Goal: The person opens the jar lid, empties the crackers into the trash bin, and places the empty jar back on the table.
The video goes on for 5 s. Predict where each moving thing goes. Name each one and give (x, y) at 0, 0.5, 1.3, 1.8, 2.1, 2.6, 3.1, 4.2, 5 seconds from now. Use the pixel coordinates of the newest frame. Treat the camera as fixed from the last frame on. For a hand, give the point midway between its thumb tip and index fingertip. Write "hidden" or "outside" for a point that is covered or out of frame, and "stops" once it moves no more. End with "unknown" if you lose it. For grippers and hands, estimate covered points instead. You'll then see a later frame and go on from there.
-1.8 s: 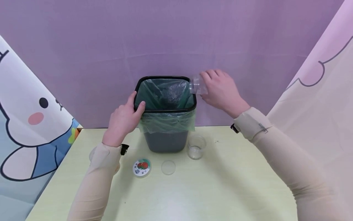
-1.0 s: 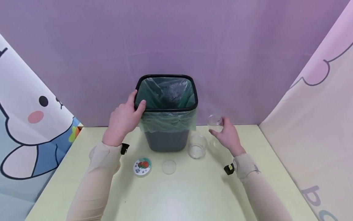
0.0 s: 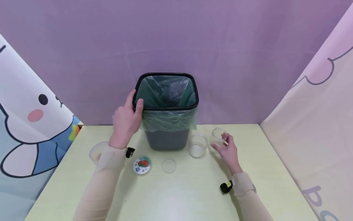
large clear plastic cracker jar: (101, 157) (101, 157) (110, 159) (113, 165) (122, 173) (146, 187) (171, 186) (181, 180) (182, 179)
large translucent jar lid: (100, 152) (100, 152) (105, 152) (108, 158) (118, 167) (144, 185) (171, 183) (182, 175) (182, 174)
bunch of orange crackers: hidden hidden (113, 163) (115, 169) (124, 177) hidden hidden (180, 178) (181, 178)
left hand: (137, 95) (124, 115) (110, 146) (114, 154) (124, 165) (152, 184) (179, 185) (186, 179) (186, 177)
right hand: (217, 139) (222, 143) (224, 150) (223, 155) (221, 158) (209, 165) (188, 180) (181, 180) (180, 180)

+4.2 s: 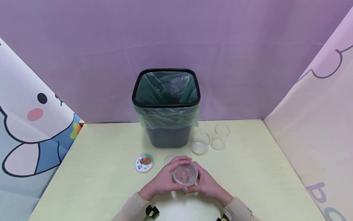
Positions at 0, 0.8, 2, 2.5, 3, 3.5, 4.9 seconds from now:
left hand: (189, 177) (189, 175) (184, 173) (184, 175) (187, 176) (181, 173) (183, 176)

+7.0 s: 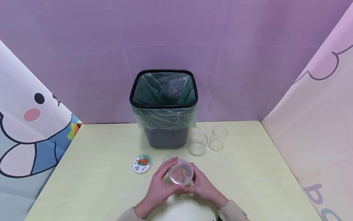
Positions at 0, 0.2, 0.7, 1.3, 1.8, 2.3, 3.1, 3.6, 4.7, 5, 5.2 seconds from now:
large translucent jar lid: (181, 172) (181, 172) (181, 173) (181, 173) (181, 173) (180, 172) (180, 174) (170, 169) (124, 159) (123, 162) (122, 162)
left hand: (181, 174) (180, 174) (181, 175) (181, 176) (183, 175) (183, 174) (184, 178) (173, 173) (123, 158) (121, 160) (120, 160)

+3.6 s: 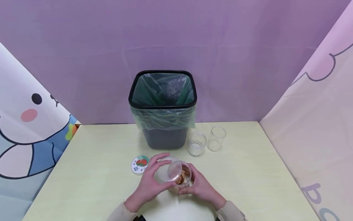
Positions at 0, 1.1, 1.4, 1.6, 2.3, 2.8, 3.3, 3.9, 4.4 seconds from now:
large translucent jar lid: (169, 170) (122, 160) (121, 163) (120, 163) (124, 163) (124, 163) hidden hidden hidden
left hand: (172, 173) (122, 158) (120, 161) (119, 161) (116, 146) (125, 129) (129, 107) (135, 92) (135, 93)

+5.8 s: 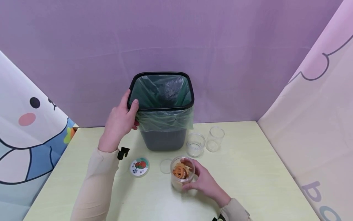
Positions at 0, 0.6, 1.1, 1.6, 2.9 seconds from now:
large clear plastic cracker jar: (182, 173) (200, 155) (218, 133) (213, 110) (193, 80)
bunch of orange crackers: (181, 171) (200, 153) (217, 132) (213, 110) (192, 84)
right hand: (181, 173) (200, 155) (216, 132) (212, 109) (192, 79)

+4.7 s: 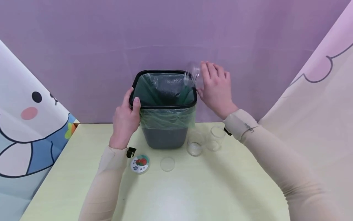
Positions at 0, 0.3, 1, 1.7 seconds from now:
large clear plastic cracker jar: (197, 76) (204, 77) (235, 105) (237, 132)
right hand: (199, 75) (205, 78) (234, 107) (236, 131)

